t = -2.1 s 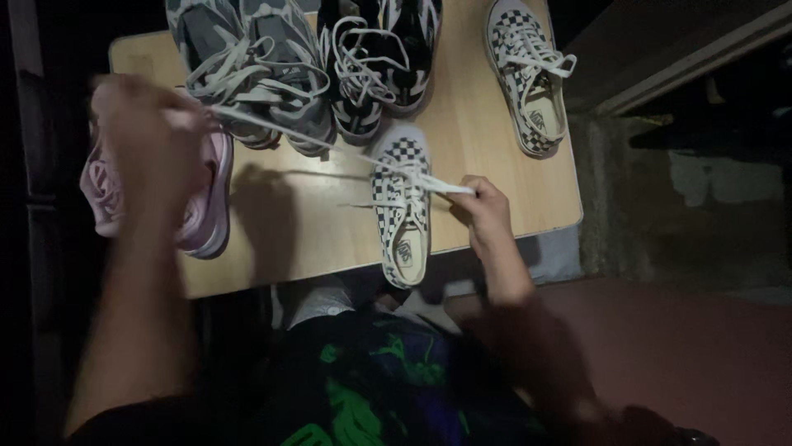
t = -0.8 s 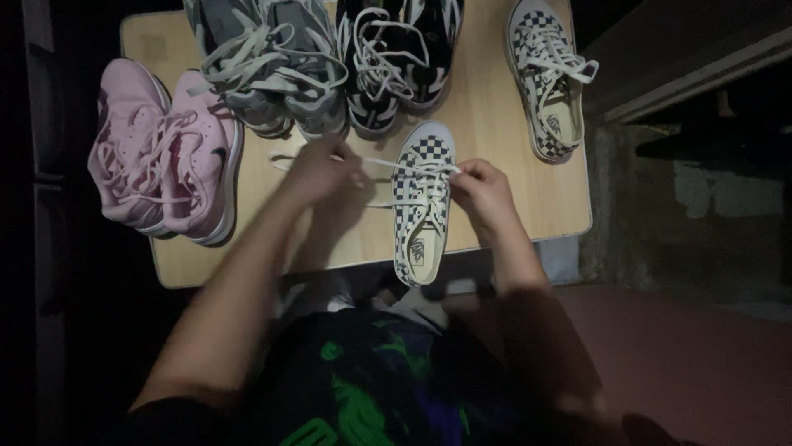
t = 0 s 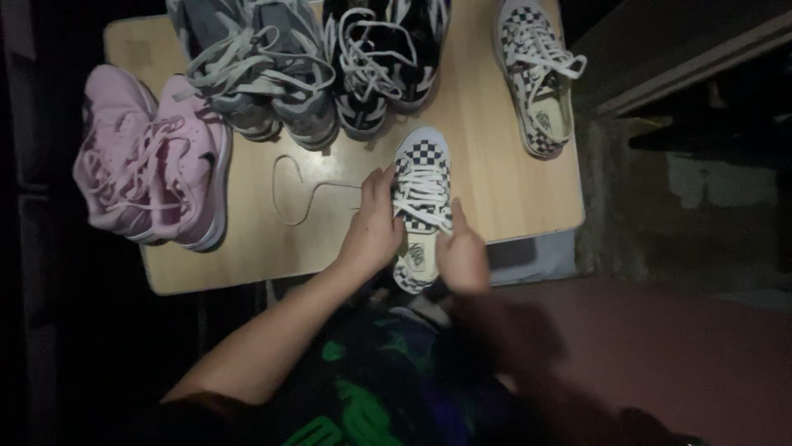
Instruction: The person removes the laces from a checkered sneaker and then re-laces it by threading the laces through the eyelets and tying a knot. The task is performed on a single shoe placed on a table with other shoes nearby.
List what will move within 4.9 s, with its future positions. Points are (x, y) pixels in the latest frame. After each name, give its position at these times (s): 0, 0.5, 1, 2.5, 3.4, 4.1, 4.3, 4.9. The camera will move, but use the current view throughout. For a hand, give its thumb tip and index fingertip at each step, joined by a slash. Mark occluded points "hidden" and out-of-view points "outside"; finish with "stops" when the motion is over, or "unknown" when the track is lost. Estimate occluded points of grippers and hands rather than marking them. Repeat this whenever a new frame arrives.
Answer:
checkered sneaker: (421, 209) (420, 212) (422, 216) (422, 221) stops
white shoelace: (421, 196) (418, 199) (418, 199) (418, 218) (421, 223) (424, 225) stops
left hand: (396, 219)/(390, 165) (379, 208)/(380, 183) (391, 164)/(385, 156) (386, 253)/(377, 237) (359, 231)/(351, 246) (390, 254)/(378, 216) (412, 265)/(403, 206) (395, 262)/(411, 232)
right hand: (443, 237)/(457, 201) (429, 230)/(452, 185) (451, 197)/(451, 181) (440, 247)/(454, 221) (439, 252)/(458, 236) (436, 253)/(458, 234) (436, 253)/(461, 232) (439, 252)/(463, 229)

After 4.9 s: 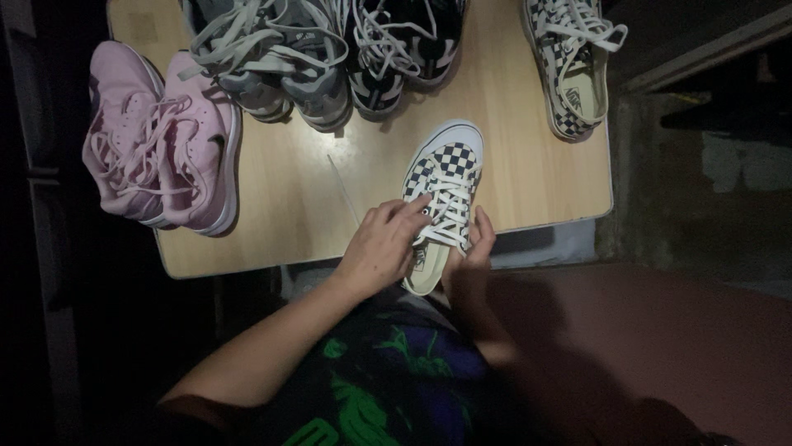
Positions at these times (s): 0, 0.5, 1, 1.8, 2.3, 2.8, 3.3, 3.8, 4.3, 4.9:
white shoelace: (445, 209) (438, 211) (438, 213) (441, 210) (443, 210) (442, 204) (434, 205) (434, 207) (431, 208) (429, 212)
left hand: (407, 248)/(425, 216) (406, 245)/(412, 207) (411, 250)/(403, 214) (405, 210)/(406, 219) (413, 213)/(403, 213) (427, 220)/(413, 169) (406, 218)/(396, 178) (401, 233)/(407, 195) (412, 220)/(402, 199) (412, 241)/(399, 227)
right hand: (454, 236)/(481, 213) (451, 237)/(478, 213) (450, 237)/(478, 214) (454, 236)/(480, 214) (454, 238)/(478, 212) (455, 240)/(477, 206) (454, 225)/(466, 198) (454, 232)/(463, 203) stops

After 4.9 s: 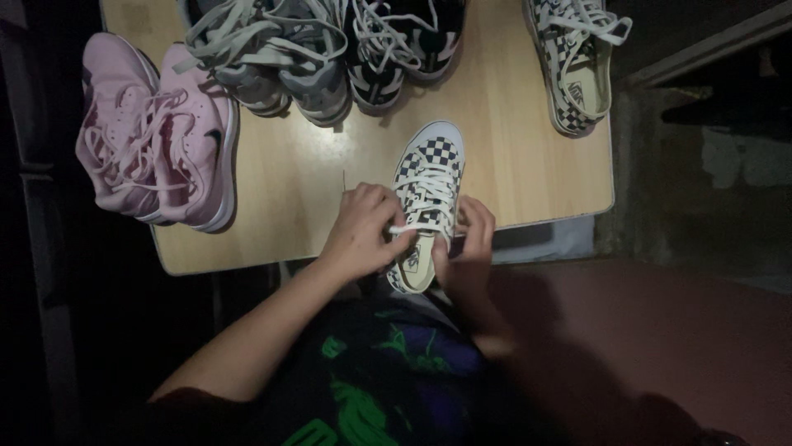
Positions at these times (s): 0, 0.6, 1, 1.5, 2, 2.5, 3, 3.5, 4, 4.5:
checkered sneaker: (427, 206) (429, 205) (432, 200) (426, 198) (439, 198) (434, 203) (431, 178) (436, 182) (433, 184) (430, 185)
white shoelace: (427, 206) (432, 207) (436, 195) (442, 190) (446, 185) (442, 182) (445, 164) (448, 171) (446, 169) (436, 168)
left hand: (410, 235)/(397, 221) (419, 217)/(415, 198) (423, 225)/(410, 191) (399, 208)/(390, 202) (418, 213)/(417, 191) (447, 182)/(437, 170) (402, 149)/(410, 142) (439, 182)/(437, 159) (438, 187)/(442, 166) (447, 192)/(444, 177)
right hand: (440, 234)/(460, 201) (441, 227)/(441, 218) (465, 209)/(464, 194) (513, 173)/(510, 168) (483, 199)/(483, 181) (445, 185)/(449, 178) (583, 102)/(562, 112) (459, 178)/(461, 167) (456, 174)/(456, 171) (459, 165)/(446, 164)

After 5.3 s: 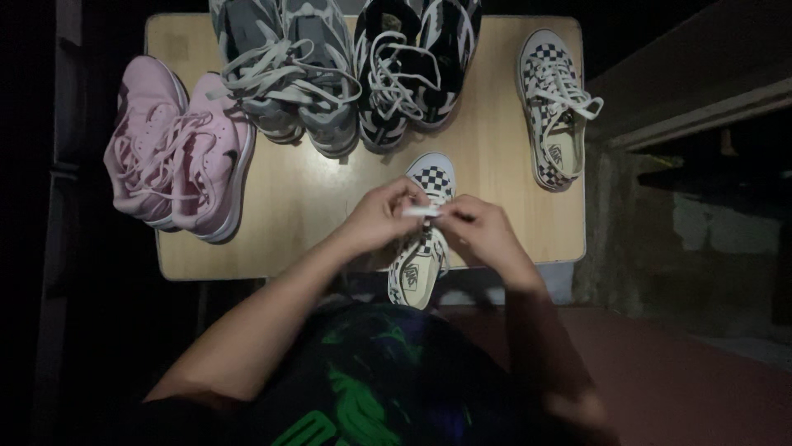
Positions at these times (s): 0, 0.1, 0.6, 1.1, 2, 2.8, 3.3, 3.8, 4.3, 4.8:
white shoelace: (426, 212) (425, 211) (417, 204) (416, 218) (428, 201) (423, 211) (418, 210) (435, 197) (463, 189) (502, 207)
left hand: (429, 216)/(432, 203) (424, 234)/(429, 211) (417, 247)/(423, 221) (392, 281)/(387, 263) (410, 230)/(407, 200) (421, 224)/(410, 216) (400, 243)/(398, 227) (428, 211)/(421, 198) (460, 182)/(466, 148) (482, 236)/(480, 221)
right hand: (435, 222)/(430, 214) (435, 215)/(429, 208) (405, 232)/(402, 218) (432, 215)/(444, 204) (451, 229)/(454, 205) (430, 217)/(435, 209) (429, 214)/(432, 208) (457, 186)/(446, 191) (490, 178)/(478, 179) (554, 190)/(554, 175)

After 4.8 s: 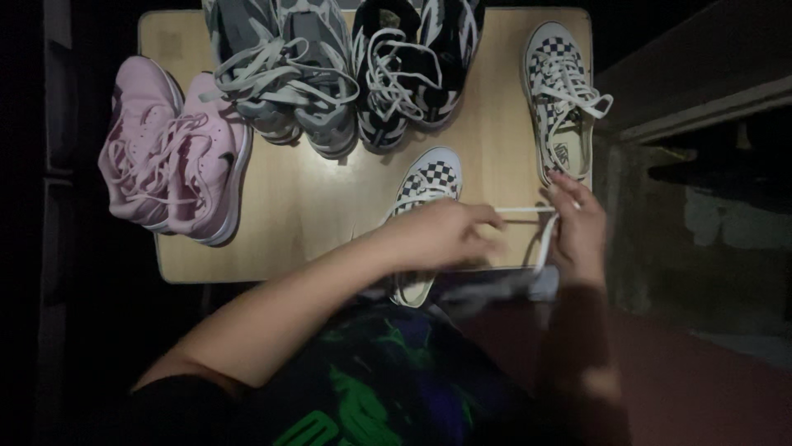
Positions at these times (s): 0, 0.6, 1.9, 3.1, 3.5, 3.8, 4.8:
checkered sneaker: (424, 223) (422, 231) (418, 230) (416, 239) (419, 230) stops
white shoelace: (501, 211) (414, 215) (451, 177) (454, 163) (444, 164) (448, 168) (428, 175)
left hand: (480, 240)/(479, 225) (406, 212)/(413, 209) (427, 179)/(436, 152) (460, 136)/(464, 85) (388, 186)/(388, 185) (395, 202)/(393, 204) (411, 200)/(413, 194)
right hand: (554, 192)/(554, 178) (418, 211)/(413, 195) (510, 132)/(506, 126) (474, 111)/(479, 95) (500, 102)/(508, 98) (500, 90)/(506, 91) (421, 216)/(425, 209)

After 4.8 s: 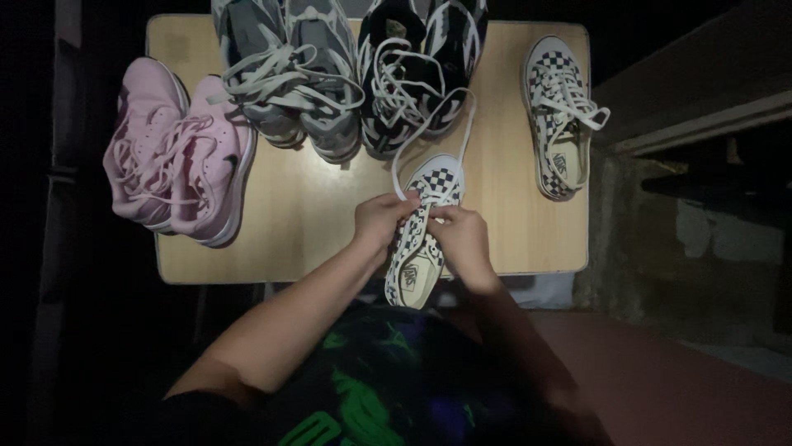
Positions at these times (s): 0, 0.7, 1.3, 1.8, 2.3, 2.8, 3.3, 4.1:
white shoelace: (433, 177) (442, 177) (442, 179) (445, 216) (442, 207) (433, 222) (443, 218) (427, 222)
left hand: (415, 202)/(416, 196) (426, 199)/(421, 182) (422, 206)/(416, 186) (422, 201)/(415, 188) (424, 207)/(419, 190) (409, 228)/(420, 205) (425, 238)/(434, 219) (417, 225)/(414, 235)
right hand: (425, 218)/(429, 211) (425, 222)/(427, 221) (430, 221)/(436, 222) (604, 241)/(595, 250) (449, 230)/(459, 209) (460, 241)/(462, 243) (461, 220)/(464, 207) (433, 230)/(448, 229)

